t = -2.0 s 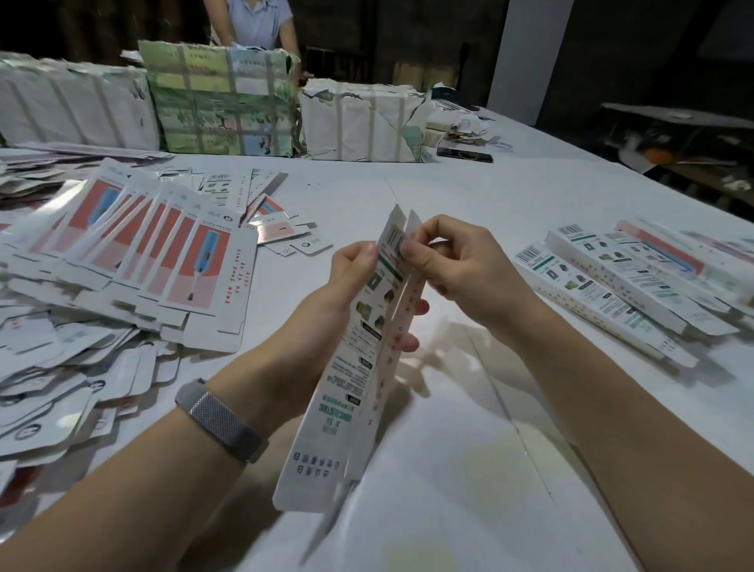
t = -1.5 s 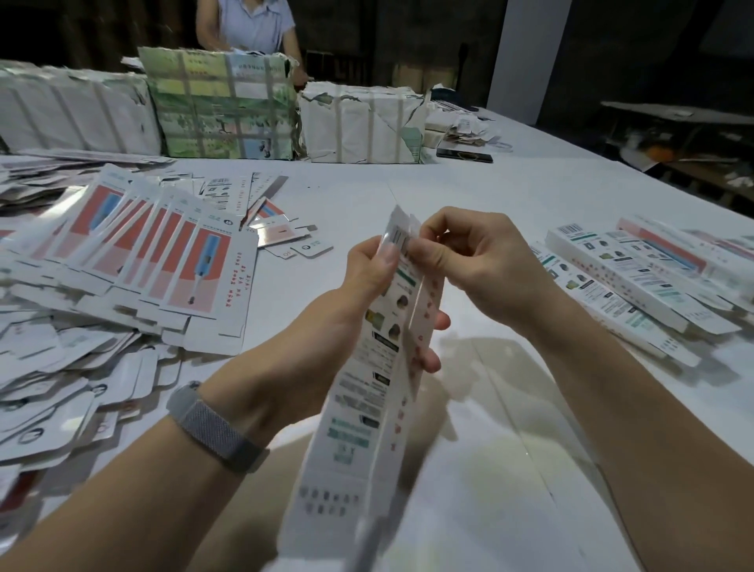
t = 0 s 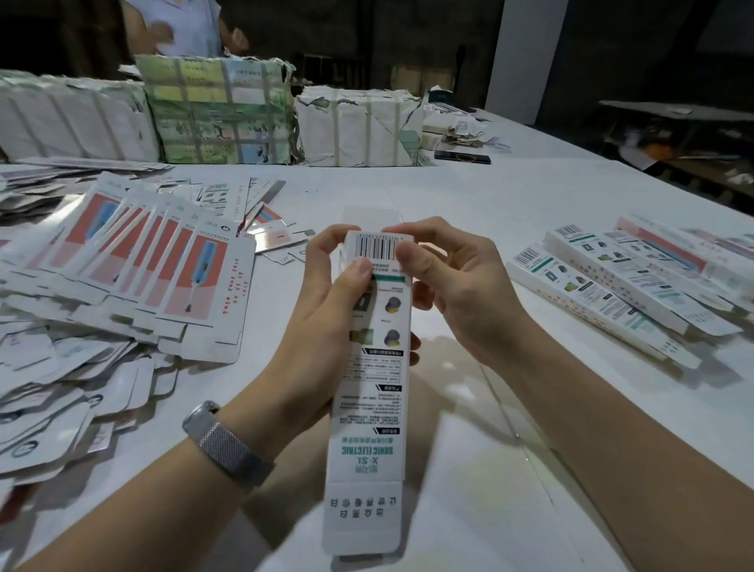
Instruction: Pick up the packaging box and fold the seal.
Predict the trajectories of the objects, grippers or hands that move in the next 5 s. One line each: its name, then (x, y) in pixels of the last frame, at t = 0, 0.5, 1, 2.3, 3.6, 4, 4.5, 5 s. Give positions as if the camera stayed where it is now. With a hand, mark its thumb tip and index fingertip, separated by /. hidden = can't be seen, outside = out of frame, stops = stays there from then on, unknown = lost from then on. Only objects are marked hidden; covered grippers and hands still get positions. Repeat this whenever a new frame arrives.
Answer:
white toothbrush packaging box: (371, 383) (376, 385) (382, 392) (382, 410) (403, 312) (644, 220) (656, 249) (656, 249)
white toothbrush packaging box: (207, 283) (207, 283) (207, 283) (207, 283) (207, 283) (207, 283) (207, 283) (225, 267)
left hand: (364, 258)/(367, 235) (376, 264)/(377, 230) (384, 269)/(380, 242) (415, 287)/(418, 238) (363, 251)/(341, 195) (349, 267)/(372, 255) (344, 291)/(355, 270) (261, 297)/(260, 265)
right hand: (397, 247)/(384, 239) (404, 247)/(391, 243) (410, 260)/(400, 214) (426, 251)/(423, 269) (374, 284)/(373, 214) (631, 221)/(621, 196) (505, 217)/(485, 205) (384, 298)/(366, 294)

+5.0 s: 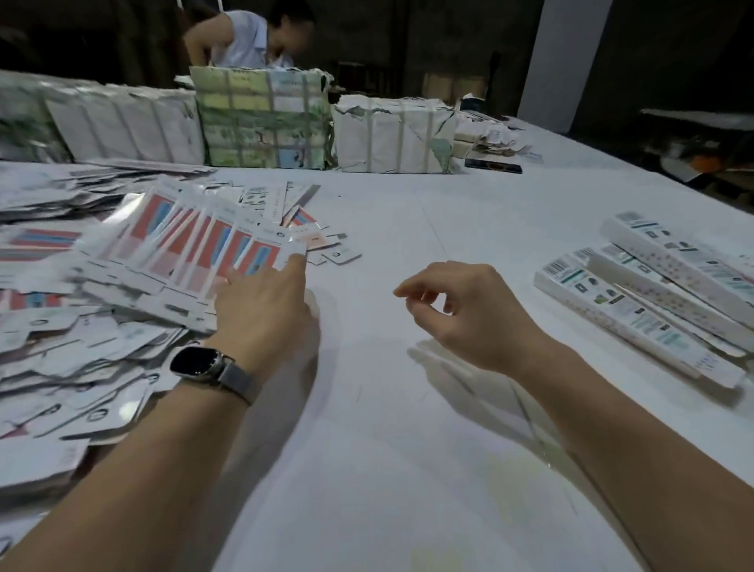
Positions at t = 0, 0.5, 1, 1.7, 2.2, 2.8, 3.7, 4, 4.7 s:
white toothbrush packaging box: (265, 265) (385, 279) (386, 346) (405, 366) (407, 361) (411, 373) (406, 379) (394, 377) (391, 369)
left hand: (298, 294)/(298, 265) (376, 277)/(361, 217) (381, 236)/(436, 250) (423, 289)/(465, 300) (401, 260)/(407, 223) (410, 264)/(406, 221) (419, 270)/(428, 220) (419, 270)/(421, 214) (401, 259)/(418, 225)
right hand: (414, 302)/(396, 297) (415, 254)/(428, 217) (413, 259)/(423, 202) (451, 236)/(458, 264) (440, 242)/(440, 217) (448, 250)/(459, 196) (438, 245)/(434, 255) (442, 241)/(439, 254) (449, 239)/(424, 240)

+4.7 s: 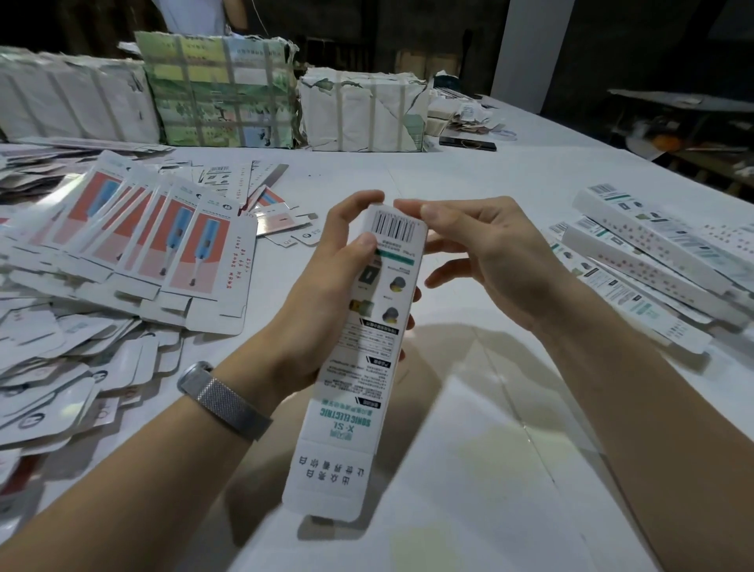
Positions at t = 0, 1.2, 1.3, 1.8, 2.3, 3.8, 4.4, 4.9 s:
white toothbrush packaging box: (363, 351) (355, 353) (362, 342) (477, 203) (681, 184) (669, 234) stops
white toothbrush packaging box: (210, 258) (210, 258) (210, 258) (210, 258) (210, 258) (294, 265) (374, 295) (365, 354)
left hand: (371, 233)/(388, 196) (376, 228)/(391, 198) (369, 219)/(380, 186) (344, 199)/(332, 144) (357, 235)/(377, 215) (319, 291)/(295, 278) (369, 292)/(380, 247) (366, 232)/(430, 267)
right hand: (422, 211)/(397, 213) (404, 209)/(393, 216) (396, 210)/(388, 194) (445, 207)/(463, 116) (664, 203)/(665, 171) (374, 286)/(356, 278) (424, 206)/(423, 179) (390, 237)/(395, 243)

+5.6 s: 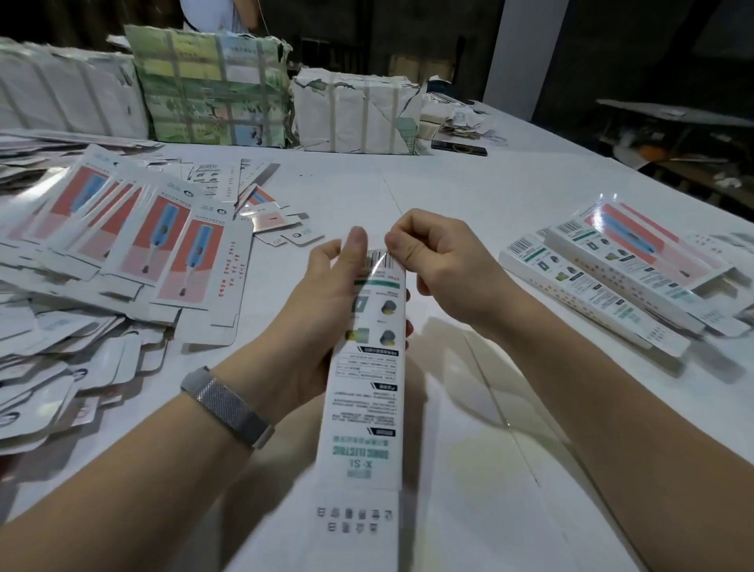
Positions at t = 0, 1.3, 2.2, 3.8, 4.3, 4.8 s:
white toothbrush packaging box: (368, 389) (374, 370) (378, 393) hidden (659, 204) (667, 255)
left hand: (368, 230)/(374, 254) (383, 251)/(363, 217) (411, 288)/(388, 206) unknown
right hand: (386, 234)/(392, 257) (399, 235)/(392, 207) (406, 245)/(389, 242) unknown

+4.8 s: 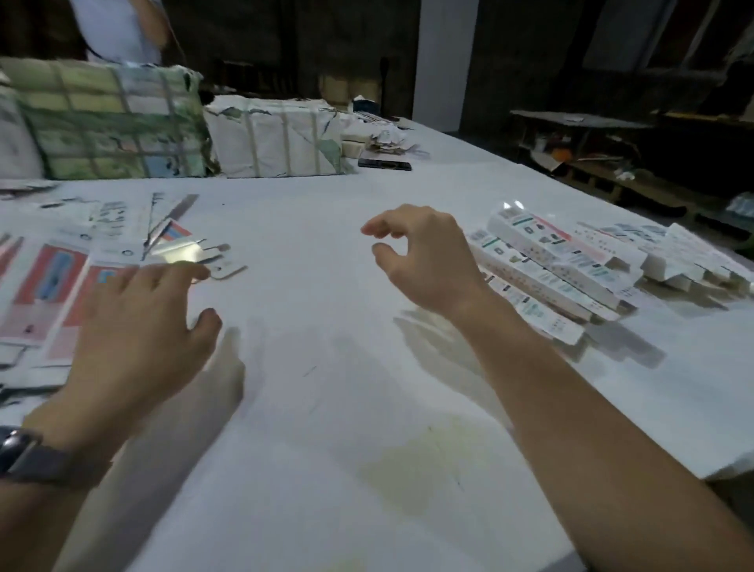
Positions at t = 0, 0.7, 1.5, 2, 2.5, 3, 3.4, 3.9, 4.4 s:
white toothbrush packaging box: (94, 289) (238, 236) (253, 360) (261, 383) (273, 386) (270, 385) (269, 401) (276, 412) (277, 424)
left hand: (211, 312)/(204, 277) (219, 288)/(209, 204) (256, 276)/(289, 261) (253, 269)/(296, 256) (278, 304)/(296, 268) (280, 273)/(270, 225) (264, 283)/(265, 253) (284, 288)/(278, 264) (298, 298)/(284, 244)
right hand: (379, 246)/(361, 228) (307, 279)/(295, 243) (289, 283)/(285, 223) (300, 265)/(308, 271) (323, 241)/(340, 267) (310, 236)/(325, 223) (289, 269)/(275, 247) (307, 279)/(305, 214) (305, 260)/(300, 267)

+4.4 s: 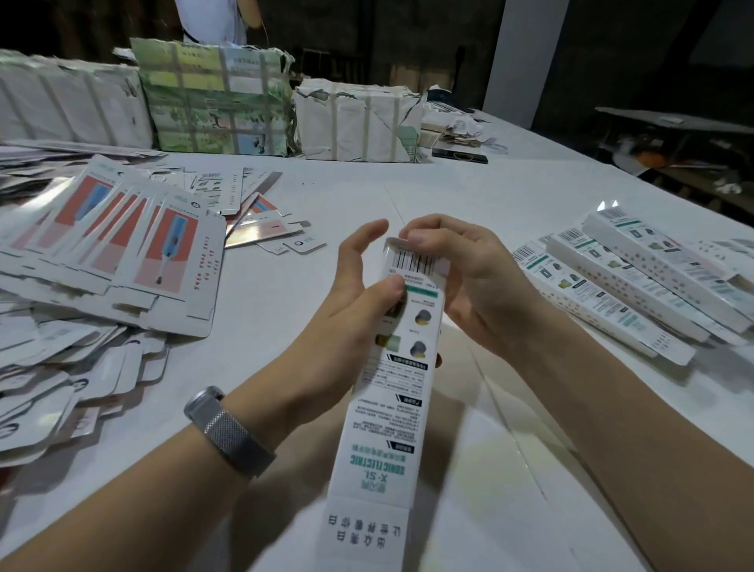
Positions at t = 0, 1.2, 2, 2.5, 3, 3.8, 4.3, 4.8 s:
white toothbrush packaging box: (391, 395) (373, 398) (384, 377) (394, 348) (515, 312) (575, 311) stops
white toothbrush packaging box: (176, 257) (176, 257) (176, 257) (176, 257) (176, 257) (187, 248) (218, 221) (358, 317)
left hand: (400, 276)/(394, 220) (387, 274)/(395, 239) (371, 266)/(373, 234) (349, 242)/(347, 215) (360, 232)/(364, 197) (228, 285)/(229, 255) (213, 247)/(245, 197) (356, 324)/(402, 230)
right hand: (409, 239)/(402, 246) (417, 238)/(414, 259) (402, 240)/(394, 237) (351, 292)/(384, 201) (468, 283)/(467, 255) (410, 281)/(410, 272) (369, 276)/(366, 266) (392, 233)/(403, 179)

